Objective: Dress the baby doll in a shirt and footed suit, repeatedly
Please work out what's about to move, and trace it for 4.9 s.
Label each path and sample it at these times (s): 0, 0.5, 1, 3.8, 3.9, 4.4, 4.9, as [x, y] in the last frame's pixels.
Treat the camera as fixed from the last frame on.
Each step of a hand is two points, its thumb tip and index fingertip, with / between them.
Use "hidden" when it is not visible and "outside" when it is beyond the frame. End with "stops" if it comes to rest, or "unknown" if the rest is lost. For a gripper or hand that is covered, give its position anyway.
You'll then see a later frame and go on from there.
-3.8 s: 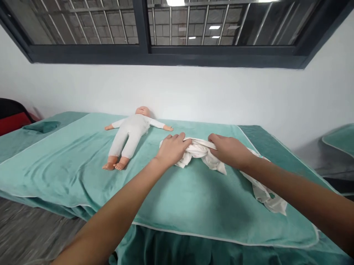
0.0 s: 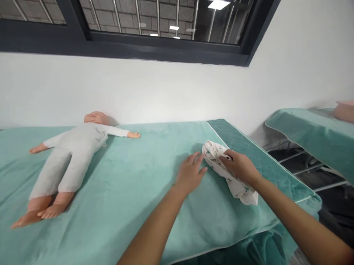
white printed baby shirt: [224, 163] [232, 138] [234, 123] [175, 178] [175, 180] [174, 176] [150, 191]
white printed footed suit: hidden [237, 179] [220, 159] [249, 210] stops
left hand: [205, 167]/[204, 155] [221, 176]/[218, 172] [210, 160]/[200, 143] unknown
right hand: [220, 157]/[226, 162] [233, 102]/[239, 109] [234, 67]/[239, 76] [189, 152]/[187, 150] [186, 150]/[185, 151] [189, 135]/[180, 135] [194, 128]/[181, 130]

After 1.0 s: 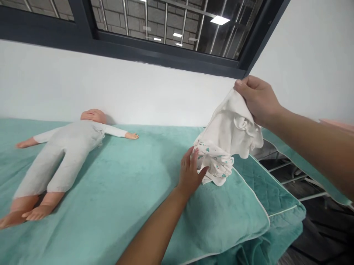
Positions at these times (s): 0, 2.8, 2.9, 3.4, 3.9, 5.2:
white printed baby shirt: [232, 132] [171, 182] [172, 184] [176, 176] [159, 182] [177, 189]
white printed footed suit: [217, 166] [247, 215] stops
right hand: [235, 82]/[239, 90] [186, 157]/[184, 155] [184, 154]/[183, 155] [192, 141]/[182, 141] [197, 135]/[185, 136] [211, 145]/[195, 137]

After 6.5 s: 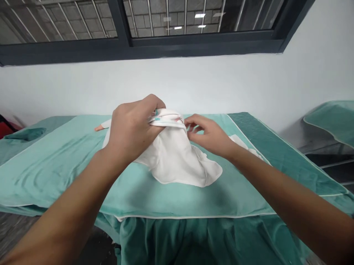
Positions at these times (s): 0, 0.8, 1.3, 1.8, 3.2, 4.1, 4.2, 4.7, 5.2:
white printed baby shirt: [174, 151] [186, 140] [187, 143] [187, 156] [181, 144] [179, 143] [179, 143] [180, 144] [180, 146]
left hand: [170, 114]/[163, 115] [166, 108]/[158, 110] [159, 127]/[156, 130] [158, 133]/[153, 132] [173, 131]/[167, 124] [179, 155]/[176, 147] [177, 161]/[175, 153] [175, 168]/[174, 159] [174, 169]/[174, 159]
right hand: [184, 131]/[180, 129] [215, 111]/[205, 107] [235, 124]/[225, 121] [222, 122]/[217, 122] [185, 132]/[188, 127] [187, 153]/[185, 146] [192, 156]/[189, 149] [219, 142]/[217, 144] [214, 138]/[218, 138]

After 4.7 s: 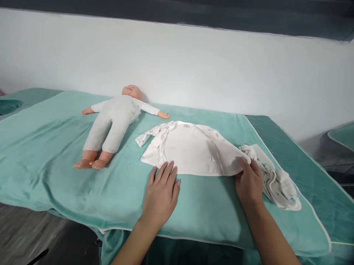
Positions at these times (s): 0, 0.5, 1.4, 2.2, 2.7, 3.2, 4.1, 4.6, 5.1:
left hand: [178, 181]/[178, 167] [177, 181]/[178, 168] [207, 155]/[204, 149] [208, 140]/[208, 142] [206, 141]/[206, 139] [208, 140]/[207, 139] [210, 149]/[212, 146] [218, 158]/[218, 157] [227, 164]/[234, 162]
right hand: [241, 155]/[235, 155] [230, 146]/[233, 144] [219, 138]/[216, 135] [213, 132]/[211, 125] [216, 132]/[219, 128] [238, 133]/[242, 129] [203, 133]/[202, 135] [207, 143]/[204, 133] [212, 137]/[211, 134]

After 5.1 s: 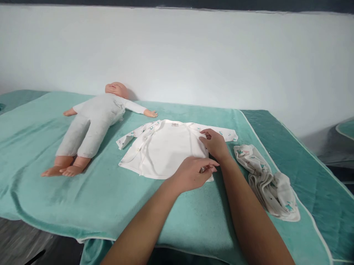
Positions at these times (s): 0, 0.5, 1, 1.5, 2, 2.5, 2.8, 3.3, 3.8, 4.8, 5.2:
white printed baby shirt: [170, 149] [172, 150] [171, 149] [168, 151] [166, 151] [164, 151] [163, 151] [168, 150] stops
left hand: [212, 168]/[221, 165] [209, 160]/[216, 161] [212, 165]/[219, 166] [127, 146]/[123, 136] [113, 134]/[122, 128] [131, 151]/[135, 147] [119, 146]/[122, 145] [116, 151]/[120, 145] [118, 151]/[122, 145] [114, 152]/[117, 143] [114, 152]/[118, 145]
right hand: [201, 137]/[201, 133] [210, 131]/[205, 125] [194, 138]/[197, 129] [175, 131]/[178, 122] [153, 128]/[158, 120] [159, 122]/[158, 120] [147, 126]/[146, 121] [136, 142]/[140, 129] [142, 129]/[146, 123] [134, 140]/[147, 128] [127, 155]/[141, 139]

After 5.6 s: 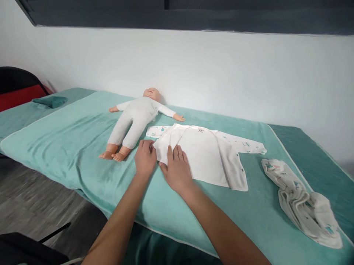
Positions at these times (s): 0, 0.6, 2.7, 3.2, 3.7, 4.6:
baby doll: [139, 114] [139, 114] [203, 145] [205, 148] [205, 150] [212, 153]
white printed baby shirt: [198, 155] [198, 155] [222, 159] [222, 159] [222, 159] [186, 156]
left hand: [151, 147]/[154, 143] [146, 148]/[150, 142] [193, 140]/[195, 137] [191, 143]/[192, 142] [190, 143]/[189, 141] [165, 131]/[166, 131]
right hand: [161, 162]/[169, 146] [175, 176]/[172, 164] [207, 110]/[209, 113] [207, 115]/[213, 109] [169, 134]/[170, 131] [179, 131]/[185, 130]

